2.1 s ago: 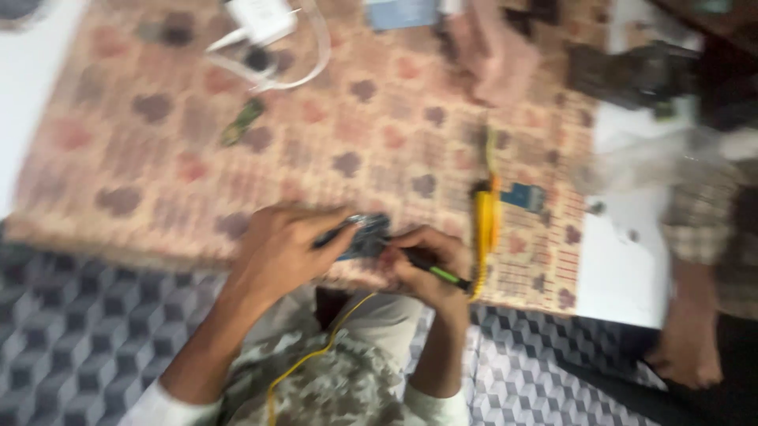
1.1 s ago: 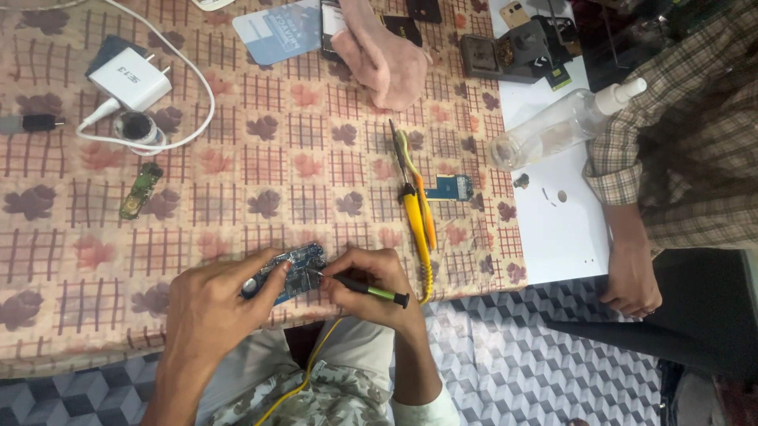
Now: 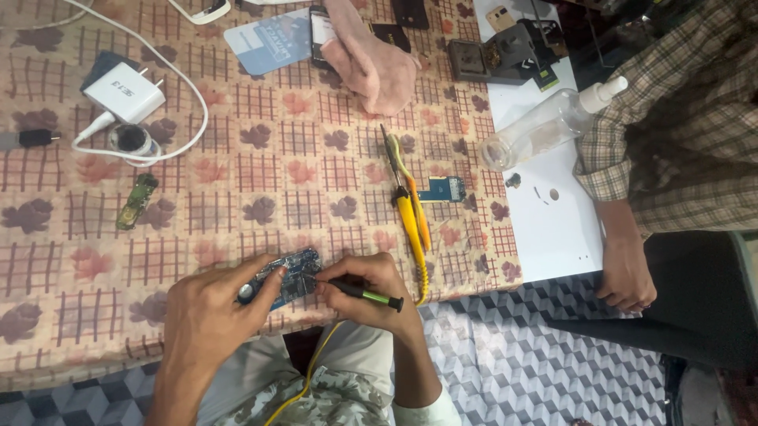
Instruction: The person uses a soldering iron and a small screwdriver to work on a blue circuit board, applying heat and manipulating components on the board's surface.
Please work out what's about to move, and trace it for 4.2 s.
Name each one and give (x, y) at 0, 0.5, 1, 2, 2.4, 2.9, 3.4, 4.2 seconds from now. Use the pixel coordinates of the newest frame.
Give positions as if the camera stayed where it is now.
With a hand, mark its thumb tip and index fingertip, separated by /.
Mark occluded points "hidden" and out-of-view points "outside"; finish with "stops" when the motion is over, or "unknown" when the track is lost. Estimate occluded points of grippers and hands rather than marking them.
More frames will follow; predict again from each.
right hand: (326, 291)/(320, 279) (323, 293)/(316, 281) (318, 283)/(316, 275) (327, 268)/(327, 283) (325, 271)/(324, 278) stops

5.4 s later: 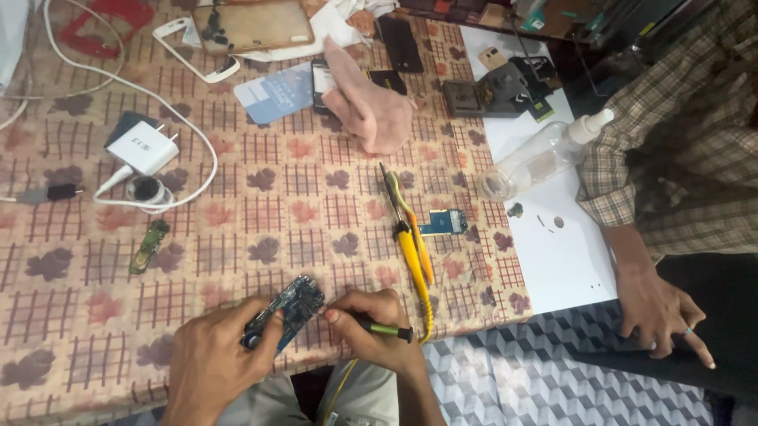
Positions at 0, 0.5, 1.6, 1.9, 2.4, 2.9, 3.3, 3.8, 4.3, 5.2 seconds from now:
blue circuit board: (284, 312) (277, 303) (135, 275) (212, 282) (88, 280) (76, 286) (129, 267) (254, 307) (251, 314) (263, 323)
black and green screwdriver: (370, 324) (370, 328) (413, 330) (403, 322) (310, 303) (230, 352) (303, 294) (375, 271) (372, 310) (362, 330)
left hand: (272, 315)/(268, 305) (282, 320)/(260, 298) (152, 326)/(117, 294) (179, 320)/(167, 289) (81, 339)/(43, 313) (68, 350)/(28, 331) (111, 319)/(78, 304) (216, 310)/(213, 278) (250, 334)/(227, 272) (263, 329)/(253, 300)
right hand: (330, 314)/(330, 317) (327, 319)/(328, 325) (395, 293)/(382, 297) (383, 290)/(381, 293) (311, 346)/(323, 274) (283, 361)/(263, 350) (318, 292)/(290, 283) (389, 277)/(379, 260) (400, 288)/(382, 294) (352, 321)/(350, 315)

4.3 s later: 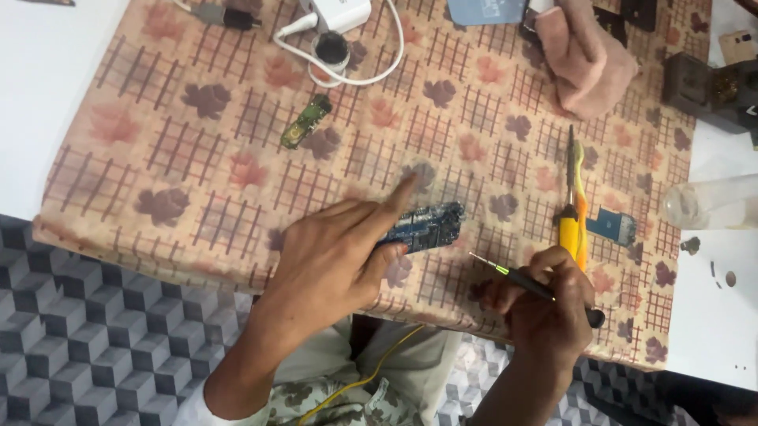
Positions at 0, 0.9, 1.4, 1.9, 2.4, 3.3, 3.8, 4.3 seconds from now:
blue circuit board: (411, 231) (414, 245) (414, 246) (416, 245) (429, 240) (419, 235) (410, 236) (378, 225)
black and green screwdriver: (537, 288) (506, 299) (504, 307) (506, 306) (517, 293) (579, 171) (580, 124) (580, 124)
yellow soldering iron: (568, 224) (568, 224) (568, 224) (568, 224) (568, 224) (568, 224) (580, 229) (596, 214)
left hand: (397, 249)/(408, 177) (413, 251)/(411, 216) (410, 251)/(412, 218) (409, 252)/(413, 218) (411, 235)/(420, 206) (411, 227)/(401, 183) (402, 225)/(394, 193) (366, 228)/(357, 200)
right hand: (574, 278)/(537, 273) (481, 282)/(482, 275) (471, 292)/(475, 283) (473, 289)/(479, 285) (479, 281)/(480, 275) (505, 244)/(614, 175) (575, 229)/(598, 218) (590, 231)/(613, 184)

